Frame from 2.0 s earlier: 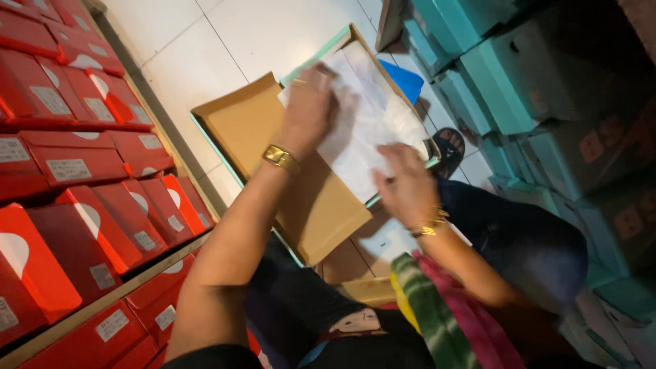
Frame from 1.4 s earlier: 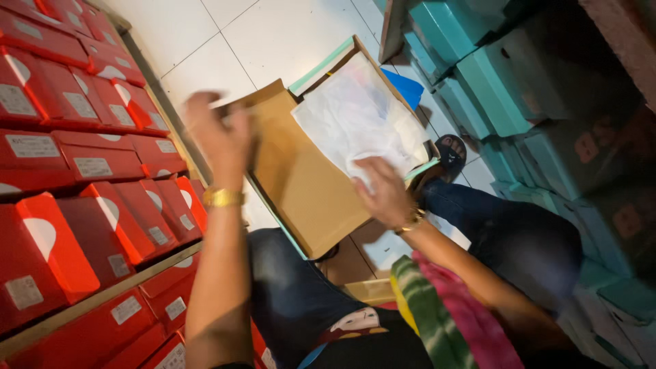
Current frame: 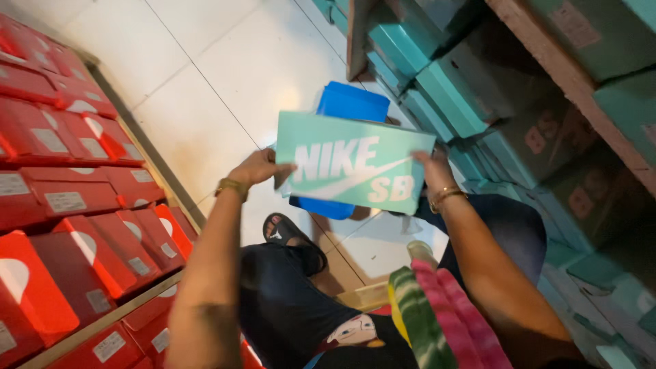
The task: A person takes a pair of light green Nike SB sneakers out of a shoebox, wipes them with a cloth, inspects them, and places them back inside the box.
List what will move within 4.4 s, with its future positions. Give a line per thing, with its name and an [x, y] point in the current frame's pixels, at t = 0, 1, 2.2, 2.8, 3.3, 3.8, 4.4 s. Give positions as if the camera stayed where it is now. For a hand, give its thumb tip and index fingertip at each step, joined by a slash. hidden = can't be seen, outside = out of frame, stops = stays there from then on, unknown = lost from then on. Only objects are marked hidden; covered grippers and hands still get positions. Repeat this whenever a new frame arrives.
mint green Nike SB shoebox: [352, 162] [347, 171] [601, 237] hidden hidden hidden hidden
blue shoebox with white stripes: [348, 107] [348, 107] [348, 107] [348, 107] [325, 162] [325, 144] [309, 148]
left hand: [303, 172]/[284, 167] [304, 134]/[293, 142] [391, 180]/[408, 160] [290, 152]/[307, 145] [304, 154]/[280, 155] [294, 154]/[297, 162] [264, 161]/[258, 161]
right hand: [404, 150]/[424, 144] [403, 139]/[408, 148] outside/[607, 287] [566, 161]/[523, 163] [488, 156]/[479, 145] [324, 171]/[352, 162] [333, 133]/[349, 117]

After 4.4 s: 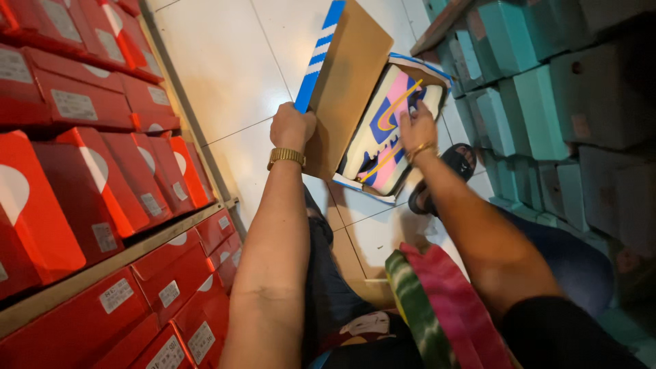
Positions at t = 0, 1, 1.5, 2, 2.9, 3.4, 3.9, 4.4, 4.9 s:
blue shoebox with white stripes: [374, 118] [358, 116] stops
blue, cream and pink sneaker: [381, 118] [411, 144] [388, 163] [393, 168] [341, 194] [275, 284] [273, 261] [288, 246] [290, 255]
grey cloth: hidden hidden hidden hidden [428, 193] [317, 305] [325, 260] [374, 233] [371, 256]
left hand: [313, 116]/[303, 113] [395, 120]/[380, 107] [364, 122]/[349, 119] [399, 152]/[383, 165] [359, 221]/[354, 218] [304, 297]/[299, 287] [292, 296]/[282, 282] [309, 285]/[302, 278] [310, 288]/[300, 275]
right hand: [395, 107]/[416, 94] [405, 171]/[406, 158] [618, 36]/[623, 43] unknown

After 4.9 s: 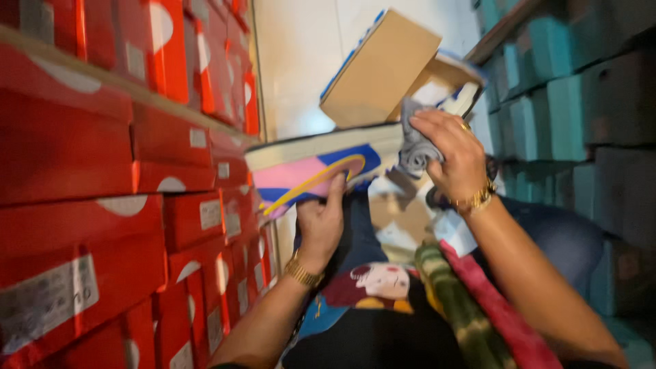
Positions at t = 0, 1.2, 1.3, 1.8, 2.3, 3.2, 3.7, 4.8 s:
blue, cream and pink sneaker: [333, 164] [421, 142] [429, 143] [456, 130] [357, 165] [332, 188] [346, 180] [375, 182]
grey cloth: [418, 141] [531, 122] [578, 114] [577, 115] [410, 172] [359, 180] [438, 145] [437, 135]
left hand: [343, 196]/[336, 185] [474, 162]/[469, 100] [490, 155]/[495, 96] [455, 141]/[453, 83] [364, 184]/[367, 130] [300, 213]/[290, 178] [286, 237]/[261, 179] [340, 237]/[329, 175]
right hand: [410, 161]/[400, 126] [518, 124]/[526, 103] [555, 126]/[565, 102] [577, 148]/[562, 79] [404, 202]/[397, 148] [386, 200]/[374, 152] [430, 162]/[429, 144] [432, 156]/[422, 143]

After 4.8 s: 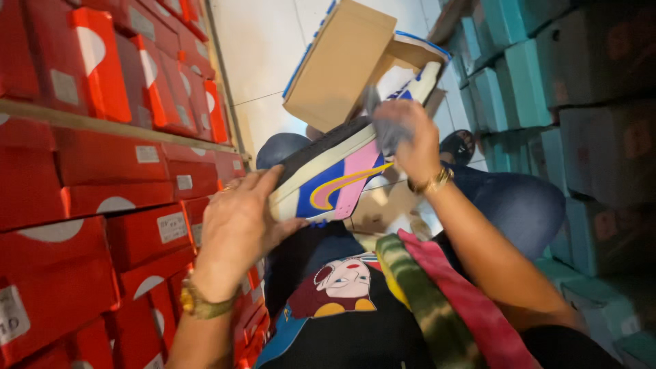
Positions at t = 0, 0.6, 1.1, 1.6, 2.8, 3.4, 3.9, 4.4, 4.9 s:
blue, cream and pink sneaker: [328, 179] [374, 101] [342, 22] [373, 57] [390, 73] [390, 75] [395, 70] [391, 77] [391, 75]
blue, cream and pink sneaker: [418, 87] [418, 87] [418, 87] [418, 87] [418, 87] [418, 87] [418, 87] [418, 87] [452, 36]
grey cloth: [387, 125] [472, 57] [468, 116] [462, 113] [545, 46] [505, 63] [510, 61] [501, 61] [422, 161]
left hand: [299, 238]/[282, 177] [380, 148]/[308, 39] outside [323, 61]/[319, 91] [397, 84]/[389, 87] [400, 120]/[399, 122] [388, 124]/[365, 85] [401, 120]/[392, 87] [457, 84]/[427, 77]
right hand: [386, 147]/[374, 135] [485, 41]/[460, 34] [459, 119]/[452, 105] [481, 96]/[459, 91] [564, 30]/[575, 28] [499, 60]/[501, 65] [499, 62]/[502, 65] [491, 63]/[493, 62] [413, 172]/[416, 154]

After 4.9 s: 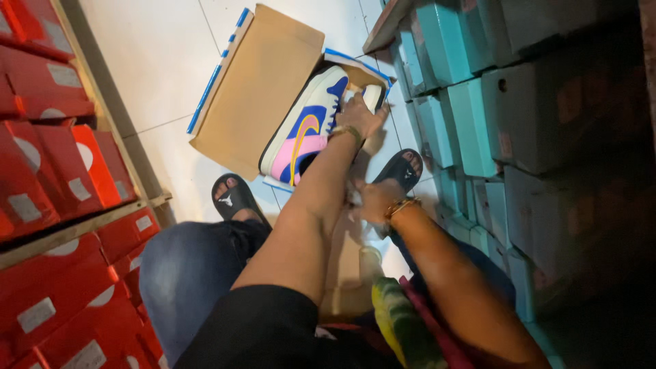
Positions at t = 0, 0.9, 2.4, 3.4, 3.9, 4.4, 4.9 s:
blue shoebox with white stripes: [297, 108] [295, 103] [324, 121] [331, 138] [332, 136] [323, 128] [281, 132]
blue, cream and pink sneaker: [305, 125] [305, 125] [305, 125] [305, 125] [305, 125] [359, 135] [318, 129]
blue, cream and pink sneaker: [369, 103] [363, 120] [336, 177] [355, 187] [368, 199] [322, 223] [322, 223]
grey cloth: [359, 200] hidden [381, 194] [398, 193] [398, 183] [397, 173] [397, 162]
left hand: [392, 111]/[360, 95] [383, 112]/[364, 85] [344, 143]/[344, 101] [374, 171]/[371, 123] [375, 140]/[376, 141] [369, 147]/[332, 135] [332, 126]/[300, 125]
right hand: [349, 216]/[353, 189] [346, 198]/[346, 186] [378, 176]/[387, 171] [379, 170]/[384, 172] [390, 190]/[407, 189] [379, 173]/[395, 153] [402, 165]/[402, 141]

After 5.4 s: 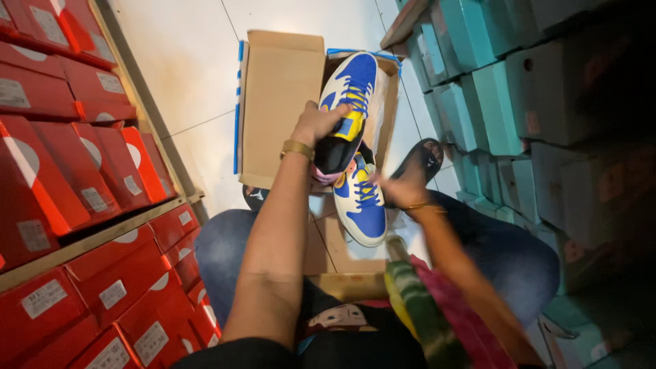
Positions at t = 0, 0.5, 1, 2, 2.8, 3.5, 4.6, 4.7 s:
blue, cream and pink sneaker: [345, 113] [330, 106] [350, 106] [369, 148] stops
blue, cream and pink sneaker: [360, 200] [443, 210] [435, 170] [414, 213] [406, 53] [315, 34] [302, 73] [303, 89]
grey cloth: hidden hidden hidden hidden hidden [377, 64] [405, 100] [392, 57]
left hand: [353, 111]/[321, 113] [342, 110]/[298, 113] [370, 144]/[330, 116] [412, 216]/[390, 179] [381, 119]/[379, 89] [305, 60]/[312, 53] [373, 156]/[342, 99] [385, 152]/[356, 118]
right hand: [377, 185]/[407, 172] [466, 219]/[455, 224] [447, 186]/[441, 199] [432, 214]/[449, 166] [538, 110]/[565, 116] [401, 107]/[396, 45] [408, 105]/[417, 78] [393, 84]/[400, 57]

